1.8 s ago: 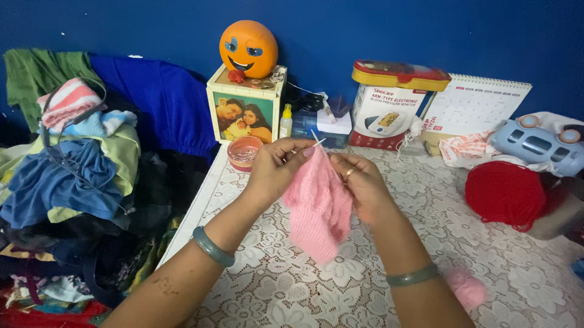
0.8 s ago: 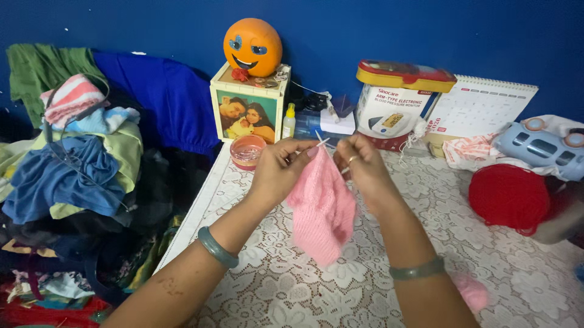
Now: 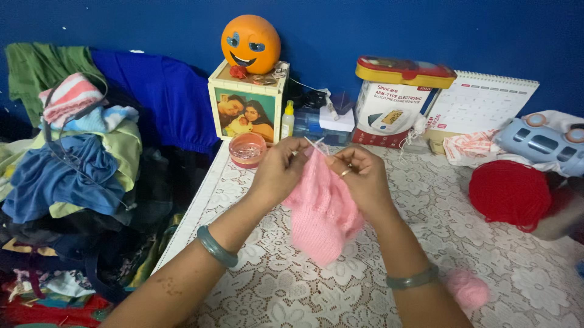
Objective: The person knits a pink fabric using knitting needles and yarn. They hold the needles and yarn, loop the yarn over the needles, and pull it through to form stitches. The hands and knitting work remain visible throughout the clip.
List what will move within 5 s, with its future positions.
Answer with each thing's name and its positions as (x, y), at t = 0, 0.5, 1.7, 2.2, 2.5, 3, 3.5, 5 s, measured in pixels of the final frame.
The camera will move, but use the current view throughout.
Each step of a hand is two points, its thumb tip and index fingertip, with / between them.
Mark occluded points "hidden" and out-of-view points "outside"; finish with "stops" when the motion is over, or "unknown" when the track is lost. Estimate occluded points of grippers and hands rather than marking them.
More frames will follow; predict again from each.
thin white knitting needle: (309, 147) (314, 148) (314, 150) (313, 150) (313, 151) (312, 149) (300, 138) (308, 140)
thin white knitting needle: (318, 149) (333, 143) (324, 145) (323, 146) (323, 147) (323, 146) (322, 148) (329, 152)
left hand: (308, 153)/(310, 149) (314, 157)/(316, 148) (314, 156)/(319, 144) (313, 156)/(319, 146) (312, 158)/(318, 147) (310, 157)/(317, 144) (302, 143)/(302, 130) (308, 147)/(312, 138)
right hand: (330, 161)/(332, 162) (340, 152)/(335, 143) (344, 150)/(338, 153) (327, 120)/(329, 128) (332, 120)/(335, 130) (340, 133)/(337, 145) (334, 161)/(340, 164) (344, 165)/(351, 170)

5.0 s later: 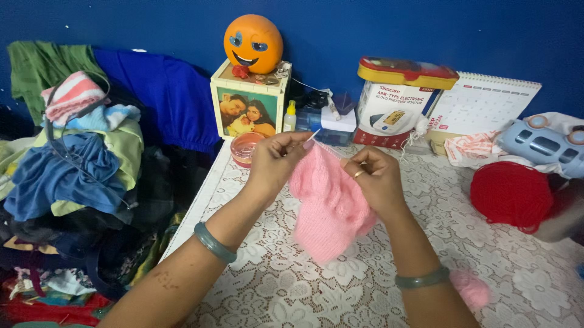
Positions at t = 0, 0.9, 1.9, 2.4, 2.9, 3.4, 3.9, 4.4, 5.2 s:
pink knitted fabric: (328, 204) (321, 207) (326, 205) (322, 205) (324, 203) (322, 200) (318, 199) (317, 203) (318, 205)
thin white knitting needle: (330, 150) (325, 146) (326, 150) (324, 140) (326, 151) (324, 147) stops
left hand: (308, 145)/(313, 136) (317, 153)/(321, 147) (309, 146)/(313, 144) (312, 157)/(321, 144) (309, 143)/(311, 137) (306, 143)/(311, 133) (306, 140)/(310, 128) (314, 150)/(321, 145) (314, 153)/(319, 143)
right hand: (344, 164)/(352, 169) (321, 122)/(323, 129) (338, 162)/(339, 160) (336, 156)/(329, 143) (337, 166)/(333, 154) (336, 161)/(334, 161) (332, 162)/(332, 165) (333, 158)/(333, 163) (339, 127)/(337, 139)

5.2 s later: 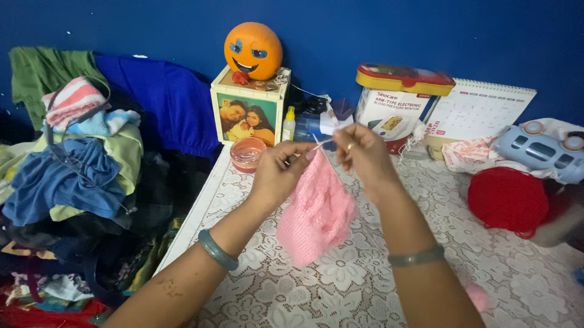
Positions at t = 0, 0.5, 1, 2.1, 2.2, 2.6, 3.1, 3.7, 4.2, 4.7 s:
pink knitted fabric: (316, 210) (320, 205) (324, 211) (323, 208) (320, 210) (319, 213) (319, 211) (325, 212) (322, 211) (327, 213)
thin white knitting needle: (321, 149) (324, 151) (327, 158) (327, 155) (322, 149) (324, 151) (323, 151) (327, 159) (329, 147) (330, 159)
left hand: (311, 158)/(316, 148) (304, 149)/(306, 139) (310, 155)/(313, 149) (309, 151)/(313, 144) (311, 154)/(315, 149) (316, 158)/(319, 153) (313, 156)/(316, 149) (307, 151)/(310, 144) (317, 164)/(319, 154) (311, 152)/(314, 146)
right hand: (336, 133)/(334, 144) (335, 163)/(335, 166) (335, 167)/(340, 173) (341, 169)/(345, 174) (335, 167)/(340, 173) (338, 134)/(337, 143) (337, 149)/(336, 157) (340, 170)/(345, 174) (344, 166)/(346, 170) (343, 171)/(350, 176)

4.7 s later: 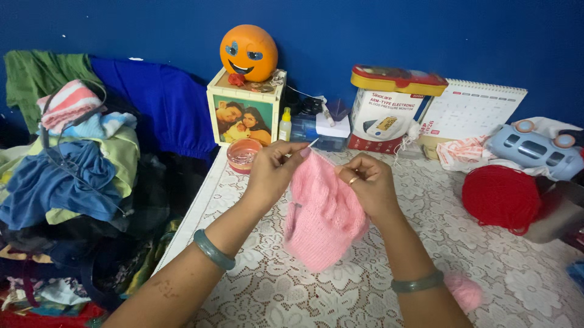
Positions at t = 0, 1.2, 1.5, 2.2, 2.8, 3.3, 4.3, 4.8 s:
thin white knitting needle: (308, 147) (318, 156) (315, 158) (305, 145) (307, 147) (310, 155) (301, 147) (302, 147)
thin white knitting needle: (325, 159) (320, 151) (320, 153) (316, 150) (323, 156) (320, 147) (318, 158) (318, 158)
left hand: (306, 152)/(309, 146) (313, 164)/(315, 157) (313, 164)/(316, 156) (302, 152)/(302, 137) (302, 155)/(302, 151) (313, 161)/(314, 153) (302, 151)/(306, 143) (302, 154)/(306, 142)
right hand: (338, 170)/(345, 175) (343, 142)/(343, 149) (291, 128)/(301, 134) (328, 165)/(332, 166) (332, 166)/(339, 169) (330, 163)/(327, 144) (332, 170)/(324, 157) (333, 170)/(326, 161)

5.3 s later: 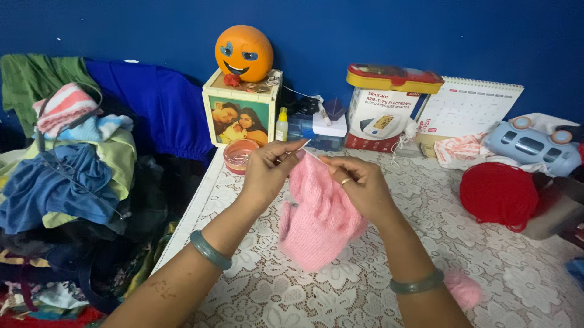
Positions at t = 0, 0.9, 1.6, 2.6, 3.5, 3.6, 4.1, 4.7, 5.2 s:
thin white knitting needle: (301, 148) (307, 153) (315, 158) (303, 147) (311, 155) (309, 150) (306, 147) (316, 156) (316, 153)
thin white knitting needle: (318, 159) (313, 150) (321, 157) (319, 157) (328, 147) (326, 160) (321, 159) (320, 154) (320, 152)
left hand: (301, 155)/(305, 141) (305, 160)/(311, 151) (314, 166)/(317, 157) (300, 154)/(303, 145) (309, 162)/(311, 153) (307, 155)/(313, 148) (303, 156)/(307, 146) (311, 164)/(316, 154) (311, 162)/(314, 153)
right hand: (333, 170)/(326, 160) (327, 166)/(325, 150) (334, 142)/(331, 149) (331, 169)/(333, 172) (343, 168)/(351, 175) (339, 171)/(347, 178) (334, 171)/(343, 181) (341, 145)/(340, 149) (329, 137)/(330, 150)

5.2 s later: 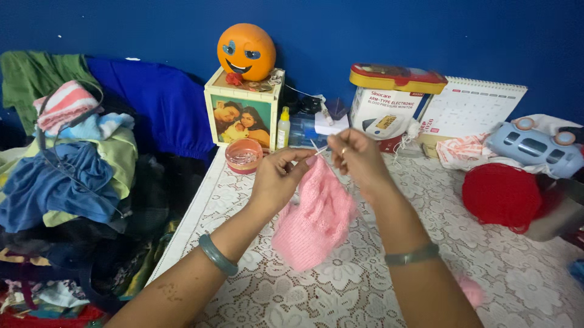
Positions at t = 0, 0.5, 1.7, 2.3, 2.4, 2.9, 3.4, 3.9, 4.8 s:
pink knitted fabric: (314, 216) (315, 209) (315, 211) (323, 214) (323, 214) (314, 212) (313, 215) (313, 214) (326, 213)
thin white knitting needle: (316, 153) (301, 142) (311, 158) (306, 150) (305, 149) (302, 147) (316, 156) (314, 152) (306, 150)
left hand: (311, 162)/(314, 153) (296, 151)/(297, 143) (312, 164)/(315, 154) (306, 155)/(310, 148) (305, 154)/(308, 146) (302, 153)/(304, 146) (311, 162)/(314, 155) (310, 161)/(314, 152) (303, 155)/(306, 147)
right hand: (328, 138)/(330, 150) (329, 164)/(333, 169) (332, 163)/(328, 150) (336, 171)/(329, 160) (335, 172)/(328, 160) (327, 168)/(322, 158) (339, 141)/(327, 148) (329, 138)/(327, 148) (339, 167)/(345, 172)

